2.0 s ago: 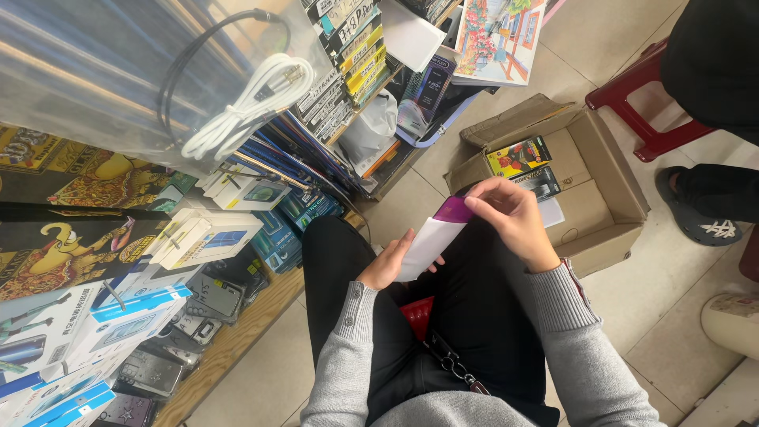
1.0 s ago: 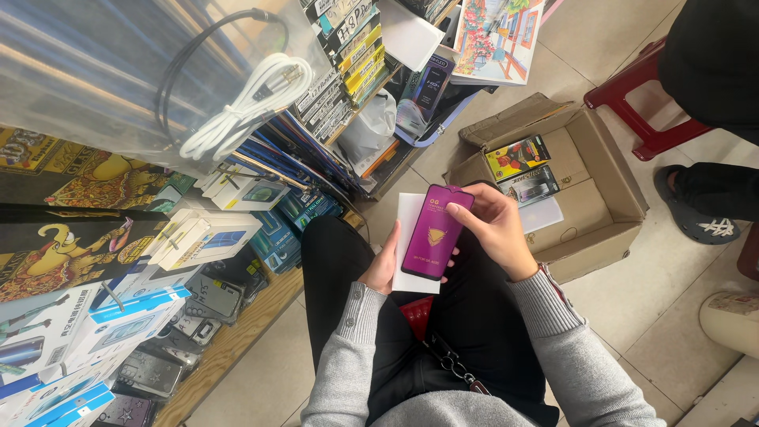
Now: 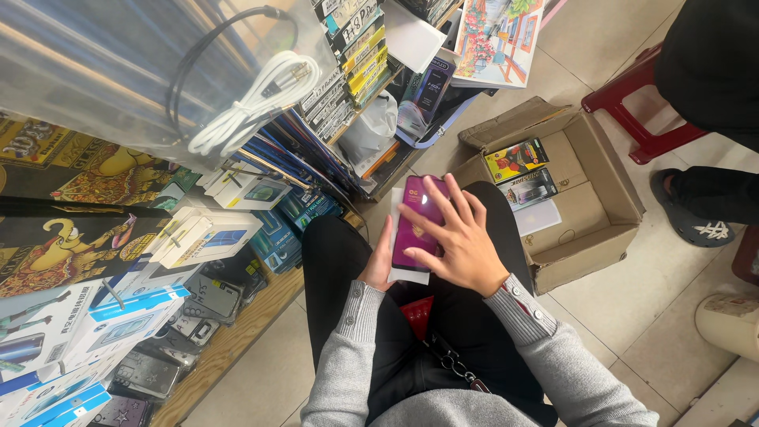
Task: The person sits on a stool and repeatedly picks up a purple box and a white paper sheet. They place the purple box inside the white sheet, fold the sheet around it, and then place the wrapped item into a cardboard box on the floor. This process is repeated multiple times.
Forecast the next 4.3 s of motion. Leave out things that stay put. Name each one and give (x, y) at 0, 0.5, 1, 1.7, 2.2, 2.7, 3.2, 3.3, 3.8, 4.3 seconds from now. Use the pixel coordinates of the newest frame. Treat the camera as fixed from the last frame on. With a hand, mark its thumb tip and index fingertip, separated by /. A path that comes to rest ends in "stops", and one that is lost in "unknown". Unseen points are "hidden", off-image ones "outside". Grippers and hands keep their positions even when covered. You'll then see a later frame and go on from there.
purple screen protector: (420, 223) (384, 207) (421, 228) (396, 213) (381, 207) (415, 226) (397, 212) (393, 212) (377, 207) (439, 216)
white paper sleeve: (401, 240) (393, 260) (410, 278) (398, 266) (394, 260) (405, 277) (400, 266) (399, 266) (393, 258) (413, 247)
left hand: (389, 214)/(426, 209) (359, 207)/(391, 201) (398, 217)/(434, 226) (367, 209)/(407, 208) (356, 209)/(394, 205) (391, 216)/(426, 226) (369, 211)/(405, 210) (365, 210)/(402, 208) (352, 207)/(389, 201) (396, 222)/(420, 219)
right hand: (402, 253)/(398, 209) (393, 282)/(383, 251) (433, 230)/(437, 182) (406, 264)/(397, 226) (420, 250)/(400, 240) (434, 227)/(431, 184) (415, 254)/(403, 225) (413, 259)/(401, 232) (421, 251)/(406, 250) (447, 203)/(450, 201)

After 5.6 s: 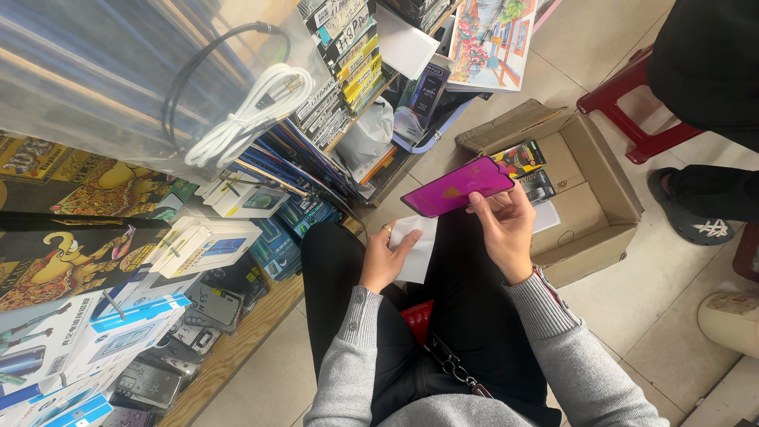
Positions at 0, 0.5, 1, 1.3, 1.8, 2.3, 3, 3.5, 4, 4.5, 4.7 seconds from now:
purple screen protector: (457, 187) (448, 200) (428, 211) (415, 221) hidden hidden hidden hidden hidden hidden hidden
white paper sleeve: (414, 247) (415, 251) (416, 255) (413, 253) (406, 240) (561, 149) (537, 225) (536, 219) stops
left hand: (424, 231)/(413, 233) (423, 236)/(416, 242) (426, 235)/(422, 239) (419, 232)/(415, 236) (400, 221)/(400, 225) (455, 225)/(442, 196) (534, 250)/(532, 219) (531, 249)/(527, 217) (535, 243)/(532, 214) (514, 240)/(516, 220) (510, 244)/(506, 233)
right hand: (473, 193)/(485, 183) (469, 203)/(477, 192) (438, 220)/(438, 186) (420, 238)/(414, 215) (424, 246)/(422, 225) (553, 172)/(559, 170) (536, 235)/(539, 236) (529, 231)/(538, 234) (549, 221)/(553, 219) (444, 55)/(449, 63) (423, 33)/(442, 51)

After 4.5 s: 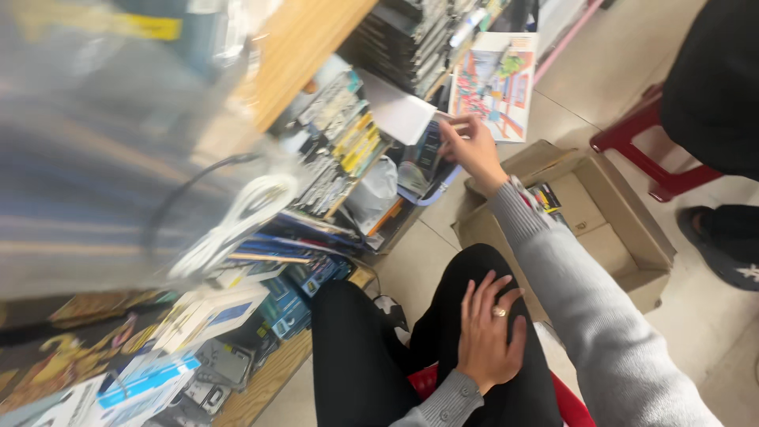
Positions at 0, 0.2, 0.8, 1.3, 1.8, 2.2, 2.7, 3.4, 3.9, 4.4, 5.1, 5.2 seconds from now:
white paper sleeve: (397, 109) (401, 112) (410, 112) (441, 190) (359, 319) (389, 336) (394, 335) (396, 343) (401, 344) (390, 318) (393, 358) (396, 357)
purple screen protector: hidden hidden hidden hidden hidden hidden (413, 302) (414, 316) (426, 303) (479, 275) (419, 310) (419, 311)
left hand: (520, 317)/(522, 293) (515, 321)/(512, 306) (514, 329)/(509, 304) (473, 303)/(490, 295) (359, 312)/(376, 284) (402, 332)/(420, 334) (403, 327)/(422, 334) (400, 328)/(408, 361) (396, 320)/(436, 344) (363, 295)/(420, 298) (387, 305)/(430, 345) (391, 311)/(432, 344)
right hand: (440, 122)/(446, 127) (418, 103)/(439, 116) (438, 109)/(447, 111) (487, 204)/(490, 206) (400, 336)/(403, 320) (404, 320)/(396, 302) (409, 318)/(408, 319) (415, 313)/(415, 310) (429, 301)/(430, 296) (516, 248)/(514, 244) (445, 282)/(444, 258) (431, 299)/(431, 260)

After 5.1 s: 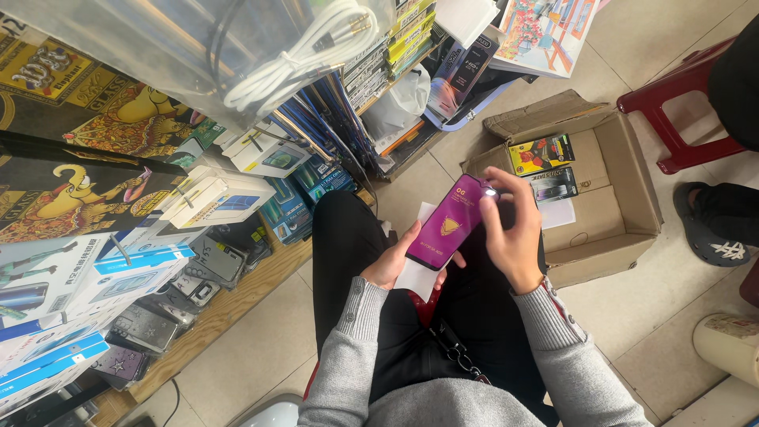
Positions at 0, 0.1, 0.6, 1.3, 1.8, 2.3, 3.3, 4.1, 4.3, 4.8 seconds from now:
white paper sleeve: (417, 263) (418, 265) (415, 258) (413, 261) (411, 262) (400, 251) (408, 260) (400, 250) (406, 259) (405, 261)
purple screen protector: (451, 222) (451, 222) (435, 206) (441, 213) (436, 211) (412, 194) (432, 207) (406, 193) (425, 203) (429, 210)
left hand: (416, 214)/(454, 257) (418, 221)/(454, 258) (408, 219)/(416, 208) (407, 215)/(444, 236) (403, 214)/(438, 228) (379, 203)/(424, 207) (397, 210)/(436, 224) (374, 202)/(419, 208) (390, 208)/(432, 222) (391, 208)/(435, 231)
right hand: (486, 196)/(491, 171) (471, 209)/(481, 169) (424, 248)/(416, 212) (447, 231)/(454, 185) (433, 239)/(436, 193) (412, 266)/(404, 233) (440, 236)/(443, 189) (417, 269)/(403, 243) (439, 241)/(433, 198) (450, 229)/(454, 183)

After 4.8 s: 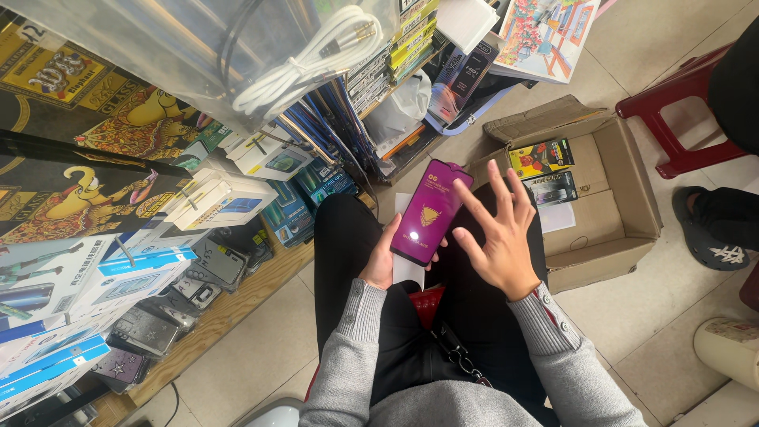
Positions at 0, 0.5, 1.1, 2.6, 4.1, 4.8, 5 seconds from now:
white paper sleeve: (407, 263) (404, 256) (406, 257) (434, 241) stops
purple screen protector: (431, 212) (415, 199) (418, 201) (513, 184) (502, 192) (492, 195) (493, 195)
left hand: (393, 211)/(437, 233) (381, 206)/(416, 213) (387, 207)/(428, 215) (430, 230)/(424, 233) (432, 232)/(429, 234) (434, 231)/(429, 230) (427, 227)/(424, 228)
right hand: (451, 231)/(456, 186) (421, 258)/(413, 221) (452, 221)/(457, 199) (538, 190)/(546, 182) (524, 192)/(527, 187) (510, 197)/(515, 191) (513, 196)/(518, 191)

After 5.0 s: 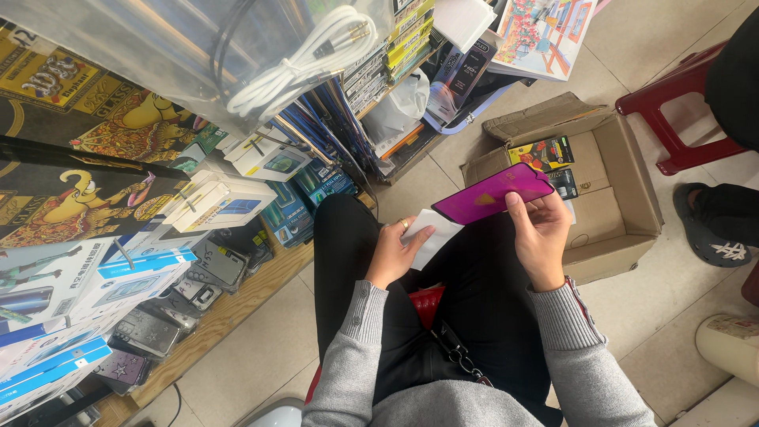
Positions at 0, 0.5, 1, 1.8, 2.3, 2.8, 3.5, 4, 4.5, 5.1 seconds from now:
white paper sleeve: (431, 237) (432, 239) (433, 237) (432, 246) (432, 242) (432, 242) (431, 240) (430, 247) (428, 246) (433, 253)
left hand: (427, 226)/(423, 227) (430, 228)/(433, 229) (425, 227)/(426, 226) (428, 224)/(429, 226) (430, 226)/(429, 225) (429, 223)/(429, 221) (424, 220)/(427, 220) (421, 219)/(429, 221) (419, 219)/(426, 217) (436, 222)/(437, 217)
right hand: (512, 194)/(517, 189) (515, 194)/(516, 190) (513, 193)/(514, 191) (507, 195)/(510, 194) (499, 196)/(502, 194) (498, 194)/(501, 191) (503, 195)/(506, 196) (525, 190)/(529, 188) (496, 195)/(501, 191) (498, 196)/(531, 155)

